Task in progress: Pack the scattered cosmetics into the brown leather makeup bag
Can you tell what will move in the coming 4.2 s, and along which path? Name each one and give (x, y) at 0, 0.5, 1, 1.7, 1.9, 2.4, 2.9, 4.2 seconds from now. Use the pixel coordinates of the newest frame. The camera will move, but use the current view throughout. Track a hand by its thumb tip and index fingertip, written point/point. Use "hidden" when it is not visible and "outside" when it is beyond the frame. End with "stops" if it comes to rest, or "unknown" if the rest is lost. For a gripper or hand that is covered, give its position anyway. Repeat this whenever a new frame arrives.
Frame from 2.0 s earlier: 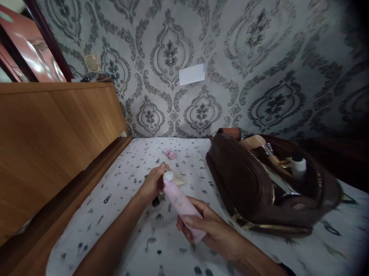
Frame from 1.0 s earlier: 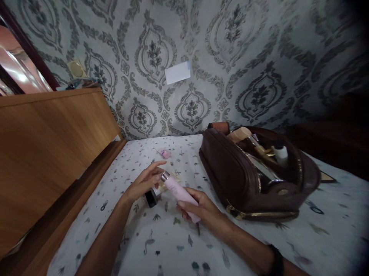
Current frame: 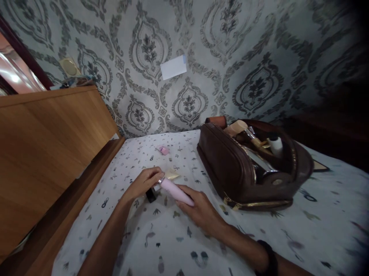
large pink tube with silver cap: (175, 191) (176, 191) (177, 193) (179, 195) (182, 196) (182, 196) (184, 189) (205, 145)
left hand: (164, 173)/(161, 181) (163, 173)/(164, 177) (163, 176)/(165, 174) (164, 174)/(167, 175) (164, 179)/(167, 173) (164, 177)/(167, 174) (172, 172)/(171, 163) (203, 133)/(193, 120)
right hand: (176, 201)/(172, 192) (174, 202)/(174, 199) (175, 200)/(174, 196) (177, 199)/(174, 195) (180, 199)/(173, 195) (182, 197)/(174, 197) (188, 177)/(177, 184) (201, 183)/(188, 178)

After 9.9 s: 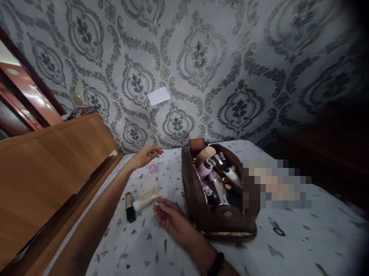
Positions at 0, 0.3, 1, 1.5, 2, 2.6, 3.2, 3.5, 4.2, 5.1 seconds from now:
glass foundation bottle: (129, 201) (129, 201) (127, 201) (127, 201) (122, 189) (142, 211) (152, 226) (164, 212) (159, 214) (163, 207)
black foundation cap: (131, 215) (131, 215) (129, 215) (131, 217) (152, 208) (149, 219) (152, 216) (153, 215) (148, 211) (145, 215)
left hand: (158, 155)/(163, 154) (145, 172)/(149, 172) (131, 195)/(127, 195) (124, 197)/(127, 190) (119, 190)/(121, 189) (136, 202)/(140, 197) (148, 214)/(152, 208) (148, 218)/(154, 211) (148, 216)/(148, 207) (144, 222)/(148, 205)
right hand: (159, 205)/(158, 201) (158, 202)/(159, 206) (157, 203)/(157, 206) (153, 206)/(149, 209) (152, 207)/(152, 209) (147, 214)/(146, 207) (140, 227)/(142, 217) (159, 201)/(154, 203) (157, 202)/(150, 202) (163, 199)/(166, 197)

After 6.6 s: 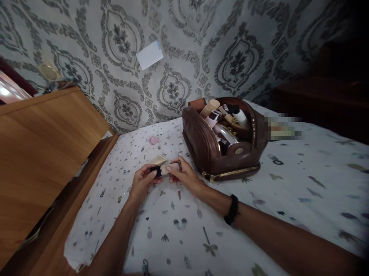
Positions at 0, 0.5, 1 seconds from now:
right hand: (167, 166)/(172, 165) (170, 162)/(170, 163) (171, 157)/(165, 166)

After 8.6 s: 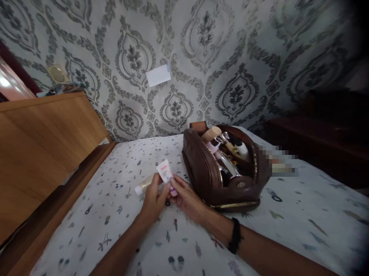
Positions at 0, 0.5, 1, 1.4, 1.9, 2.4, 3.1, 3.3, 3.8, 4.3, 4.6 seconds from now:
small pink and white tube: (167, 176) (159, 181) (161, 182) (158, 180) (158, 182) (158, 185) (168, 186) (173, 188) (173, 183) (151, 175) (171, 189)
left hand: (170, 182)/(170, 178) (149, 170)/(148, 172) (155, 173)/(153, 166) (149, 170)/(151, 165) (146, 168)/(153, 169) (146, 168)/(154, 172) (160, 180)/(160, 171) (167, 192)/(172, 181) (171, 188)/(170, 179) (150, 167)/(148, 166) (173, 183)/(168, 183)
right hand: (171, 179)/(166, 177) (168, 181)/(164, 187) (164, 191)/(164, 180) (168, 184)/(166, 183) (170, 182)/(167, 183) (169, 183)/(167, 182) (174, 183)/(171, 182) (177, 179)/(172, 186) (183, 175)/(174, 186) (180, 176)/(172, 183) (177, 179)/(167, 184)

